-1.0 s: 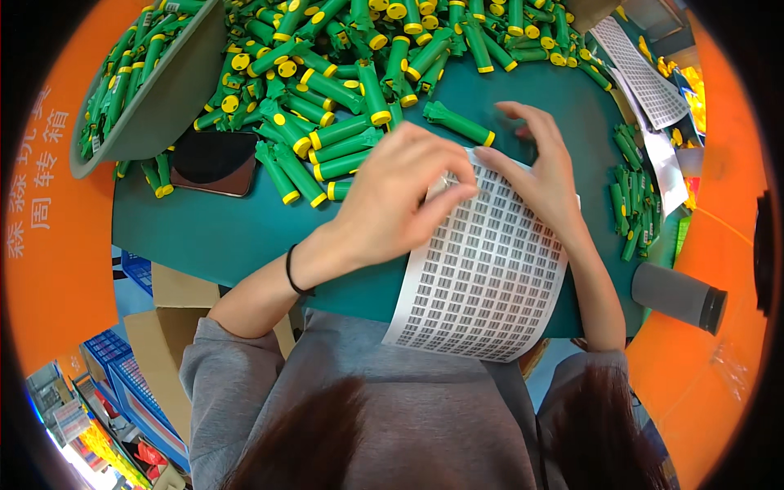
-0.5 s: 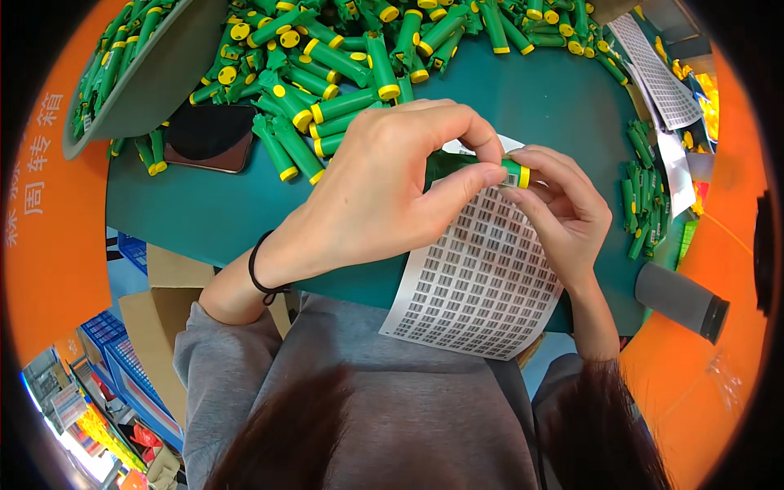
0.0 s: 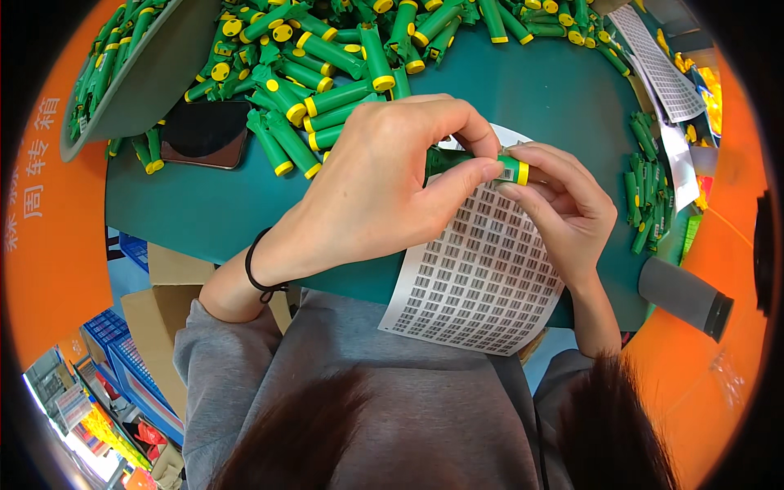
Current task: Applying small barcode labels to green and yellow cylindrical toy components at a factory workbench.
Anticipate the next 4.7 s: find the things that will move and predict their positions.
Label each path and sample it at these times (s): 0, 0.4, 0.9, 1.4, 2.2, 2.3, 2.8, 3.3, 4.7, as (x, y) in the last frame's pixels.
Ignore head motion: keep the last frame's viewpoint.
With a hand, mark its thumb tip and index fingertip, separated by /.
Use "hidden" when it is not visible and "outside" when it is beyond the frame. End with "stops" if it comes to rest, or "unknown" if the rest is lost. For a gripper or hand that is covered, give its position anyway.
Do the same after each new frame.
white barcode label sheet: (475, 267) (475, 267) (485, 250) (486, 263) (480, 255) stops
green toy cylinder with yellow cap: (492, 20) (492, 20) (492, 20) (492, 20) (492, 20) (492, 20) (493, 142) (495, 170) hidden
small barcode sticker: hidden hidden hidden hidden (512, 161) (505, 147) (517, 157) (525, 183) hidden
right hand: (507, 191)/(514, 149) (507, 198)/(515, 153) (541, 189)/(554, 150) (541, 165)/(538, 167) (523, 99)/(524, 96) (510, 51)/(522, 44) (518, 173)/(529, 133) (514, 202)/(529, 160) (451, 60)/(439, 7)

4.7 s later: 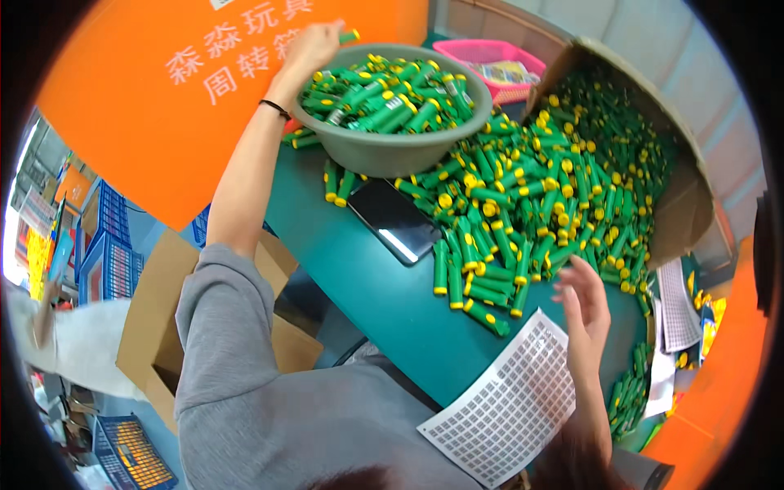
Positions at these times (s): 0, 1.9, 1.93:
gray-green plastic basin of toys: (390, 110) (184, 363) (184, 361)
left hand: (331, 23)/(319, 39) (165, 296)/(165, 296) (167, 291)/(166, 290)
right hand: (564, 290)/(572, 257) (435, 346)/(431, 309) (446, 348)/(441, 311)

